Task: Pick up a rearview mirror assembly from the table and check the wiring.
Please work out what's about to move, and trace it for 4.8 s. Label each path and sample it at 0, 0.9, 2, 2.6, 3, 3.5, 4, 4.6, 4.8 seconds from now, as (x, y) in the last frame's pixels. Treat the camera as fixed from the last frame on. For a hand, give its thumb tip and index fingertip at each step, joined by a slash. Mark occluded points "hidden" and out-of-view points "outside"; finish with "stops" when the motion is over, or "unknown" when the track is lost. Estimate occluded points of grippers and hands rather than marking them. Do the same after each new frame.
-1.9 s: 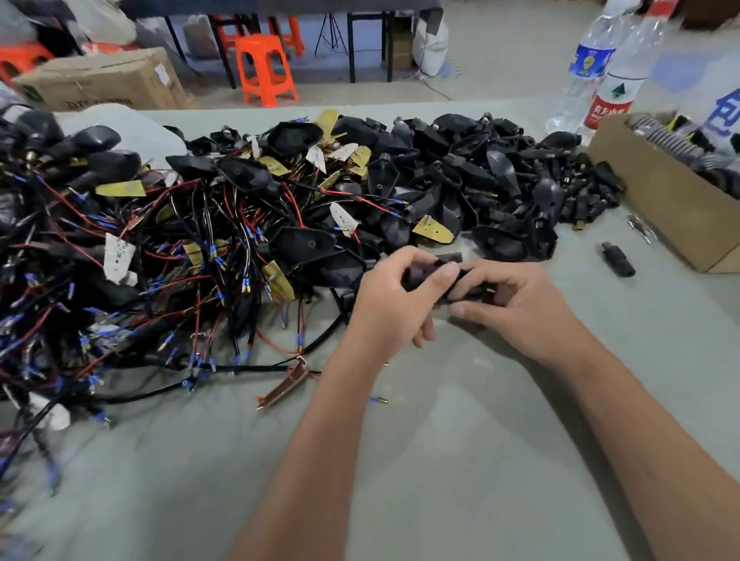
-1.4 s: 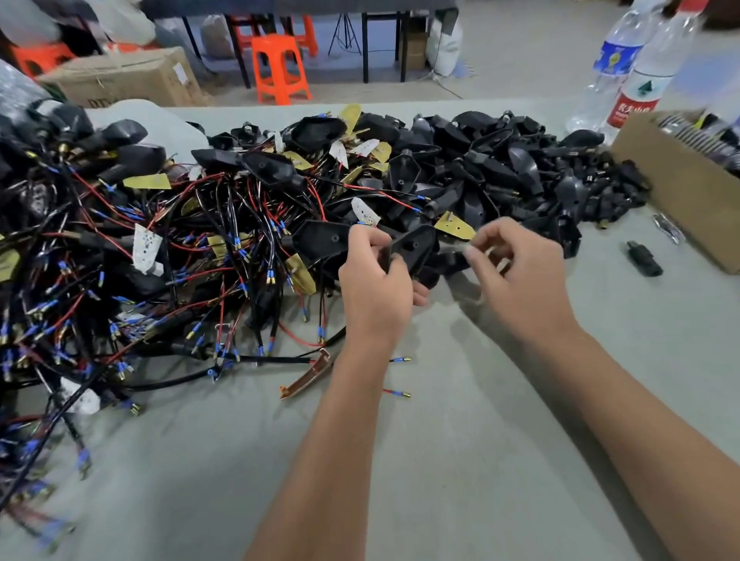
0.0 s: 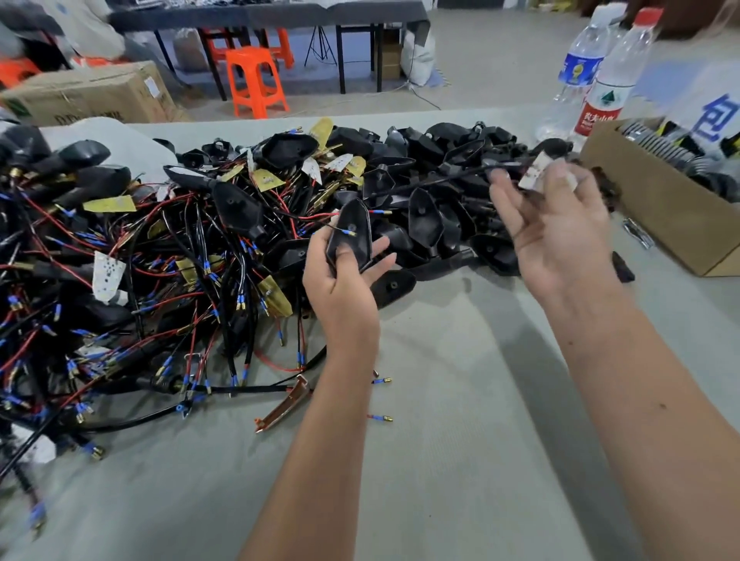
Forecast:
black plastic mirror housing: (350, 235) (439, 253) (393, 264) (416, 278) (423, 264) (435, 268) (438, 266) (466, 245) (474, 259)
white and yellow LED board with red and black wires: (541, 174) (594, 207) (475, 163) (487, 192) (487, 188) (494, 182) (493, 185) (496, 188) (477, 214)
left hand: (336, 247)/(347, 225) (410, 250)/(423, 243) (369, 263)/(376, 262) (392, 255)/(410, 277) (392, 267)/(421, 258) (414, 287)/(429, 274) (429, 311)/(424, 275) (438, 299)/(437, 295) (455, 362)/(461, 358)
right hand: (549, 167)/(545, 175) (581, 205)/(565, 193) (438, 273)/(441, 274) (415, 278)/(428, 278) (424, 273)/(422, 278) (444, 268)/(438, 275) (442, 265)/(439, 270) (445, 258)/(445, 258) (472, 246)/(471, 255)

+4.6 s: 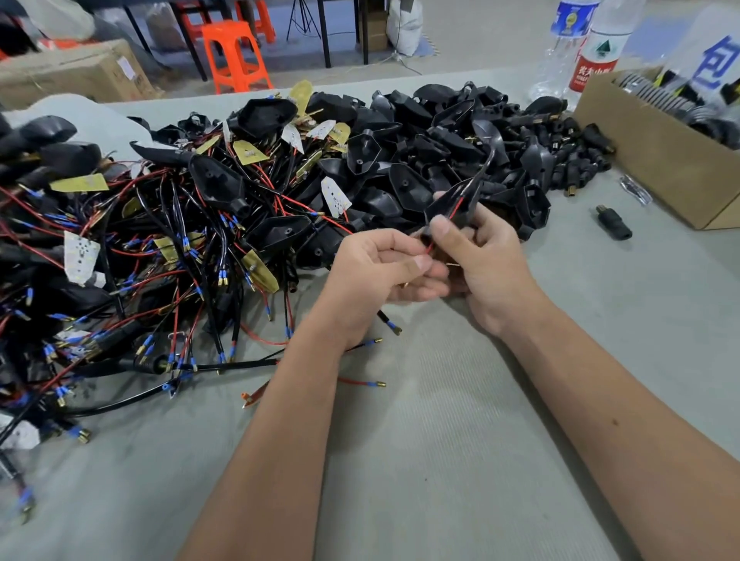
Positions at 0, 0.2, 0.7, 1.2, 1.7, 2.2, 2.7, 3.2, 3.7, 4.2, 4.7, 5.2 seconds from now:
black plastic mirror housing: (456, 206) (465, 222) (459, 203) (447, 206) (411, 211) (391, 220) (373, 213) (333, 206) (341, 203) (359, 207) (362, 205) (388, 215)
white and yellow LED board with red and black wires: (486, 141) (467, 171) (429, 176) (436, 210) (404, 224) (390, 233) (360, 216) (335, 212) (340, 207) (345, 208) (349, 205) (382, 231)
left hand: (428, 264)/(428, 259) (447, 325)/(453, 322) (451, 295)/(443, 279) (428, 249)/(419, 255) (395, 231)/(390, 227) (379, 220)/(361, 191) (350, 208)/(353, 182) (313, 198)/(302, 178) (335, 204)/(314, 180) (360, 212)/(329, 172) (374, 213)/(330, 171) (397, 262)/(373, 178)
right hand: (434, 220)/(435, 221) (462, 208)/(462, 217) (452, 211)/(440, 218) (440, 223)/(433, 226) (412, 239)/(396, 237) (409, 256)/(387, 240) (408, 259)/(415, 263) (404, 255)/(393, 279) (413, 248)/(421, 274) (410, 254)/(437, 284) (421, 230)/(423, 250) (395, 231)/(392, 243)

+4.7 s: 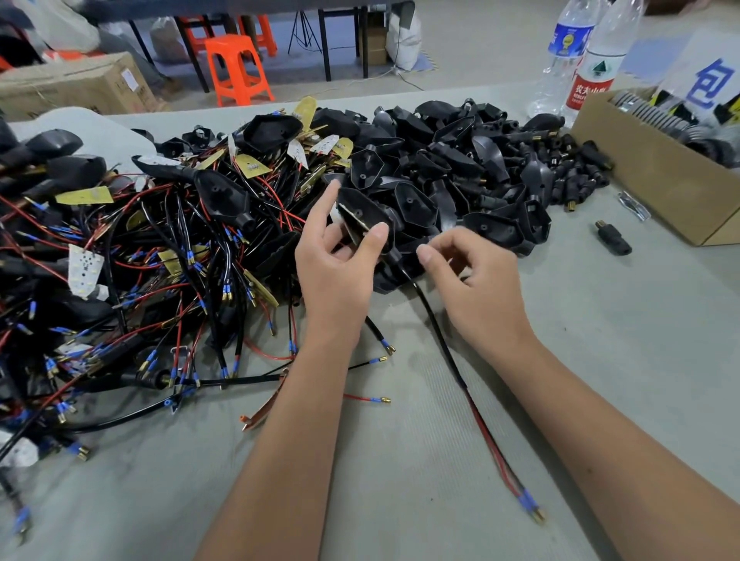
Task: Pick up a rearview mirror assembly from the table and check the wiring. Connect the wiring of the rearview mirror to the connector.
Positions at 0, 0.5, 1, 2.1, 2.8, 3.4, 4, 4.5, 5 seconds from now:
black plastic mirror housing: (367, 220) (392, 230) (395, 241) (385, 240) (384, 242) (388, 275) (376, 280) (365, 285) (308, 289)
white and yellow LED board with red and black wires: (354, 221) (386, 247) (421, 242) (390, 250) (384, 243) (391, 275) (384, 292) (348, 282) (283, 287)
black connector stem with brass tip: (613, 238) (613, 238) (613, 238) (613, 238) (613, 238) (613, 238) (582, 243) (599, 230) (540, 256)
left hand: (378, 228)/(335, 187) (401, 277)/(378, 194) (421, 273)/(389, 208) (375, 232)/(366, 220) (374, 241)/(371, 229) (387, 264)/(400, 260) (486, 296)/(489, 283) (557, 370)/(545, 371) (485, 283)/(478, 291)
right hand: (424, 246)/(427, 265) (398, 246)/(396, 257) (424, 249)/(440, 271) (401, 253)/(411, 231) (427, 232)/(420, 256) (414, 275)/(417, 279) (587, 247)/(573, 236) (585, 240)/(573, 198) (493, 252)/(494, 269)

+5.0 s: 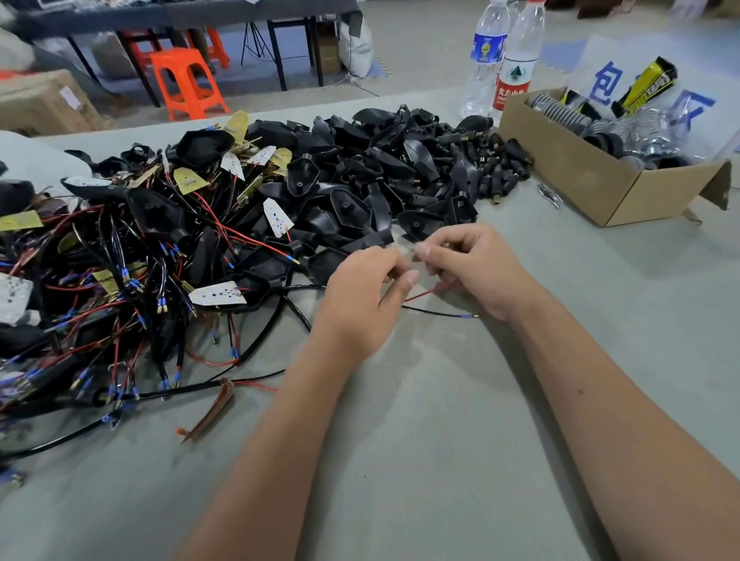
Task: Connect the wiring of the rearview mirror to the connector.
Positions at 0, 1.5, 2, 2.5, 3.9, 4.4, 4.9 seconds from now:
black plastic mirror housing: (243, 295) (217, 316) (206, 324) (198, 335) stops
white and yellow LED board with red and black wires: (217, 295) (189, 301) (167, 308) (147, 313) (147, 316) stops
black connector stem with brass tip: (449, 246) (434, 249) (425, 255) (423, 248) (397, 238) (385, 238) (381, 237)
left hand: (411, 275)/(406, 283) (356, 274)/(358, 274) (387, 262)/(382, 261) (383, 256)/(383, 267) (359, 250)/(359, 253) stops
right hand: (417, 246)/(419, 262) (405, 240)/(413, 249) (395, 247)/(399, 260) (399, 254)/(397, 254) (411, 228)/(401, 216) (397, 248)/(402, 221) (394, 247)/(406, 220)

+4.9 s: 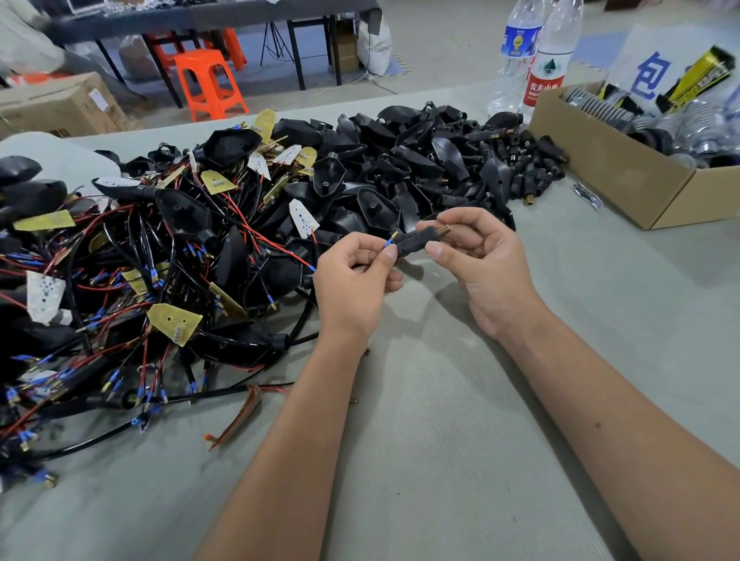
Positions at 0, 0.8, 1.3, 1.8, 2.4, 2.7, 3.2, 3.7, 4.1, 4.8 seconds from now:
white and yellow LED board with red and black wires: (175, 323) (176, 323) (177, 323) (176, 323) (179, 327) (187, 329) (190, 337) (203, 337) (207, 340) (225, 347)
black connector stem with brass tip: (417, 241) (426, 236) (424, 240) (444, 239) (448, 238) (433, 248) (427, 249) (421, 245) (422, 246) (413, 242)
left hand: (388, 251)/(390, 255) (391, 258)/(387, 250) (393, 260)/(384, 251) (397, 248)/(388, 248) (397, 269)/(401, 269) (401, 270)/(402, 267) (394, 267)/(375, 247) (392, 268)/(375, 254) (400, 267)/(382, 253) (391, 258)/(389, 253)
right hand: (426, 250)/(439, 222) (436, 243)/(447, 222) (433, 243)/(436, 223) (427, 249)/(437, 231) (429, 243)/(439, 227) (408, 250)/(418, 251) (416, 245)/(413, 250) (430, 233)/(411, 236) (441, 230)/(425, 227) (460, 216)/(439, 210)

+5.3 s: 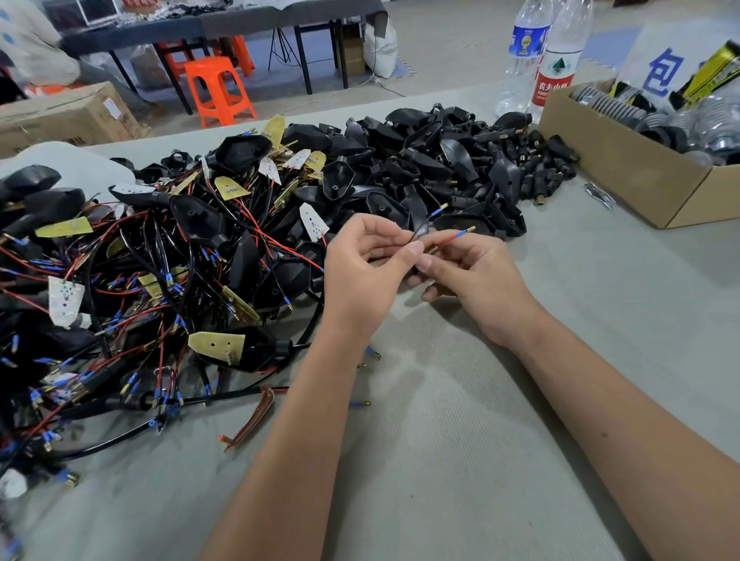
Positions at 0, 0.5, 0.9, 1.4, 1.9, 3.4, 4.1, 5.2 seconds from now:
white and yellow LED board with red and black wires: (217, 347) (207, 352) (230, 353) (235, 351) (247, 342) (249, 347) (252, 346) (249, 363)
black connector stem with brass tip: (416, 265) (408, 273) (419, 260) (428, 260) (446, 248) (444, 246) (446, 244) (431, 251)
left hand: (409, 248)/(396, 240) (389, 238)/(400, 224) (352, 228)/(353, 203) (371, 231)/(383, 239) (397, 265)/(407, 268) (411, 248)/(408, 257) (423, 254)/(415, 259) (404, 267)/(412, 268)
right hand: (419, 261)/(411, 252) (422, 256)/(405, 256) (435, 244)/(420, 247) (445, 237)/(424, 246) (465, 229)/(443, 236) (462, 225)/(447, 235) (466, 225)/(450, 234) (451, 231)/(436, 239)

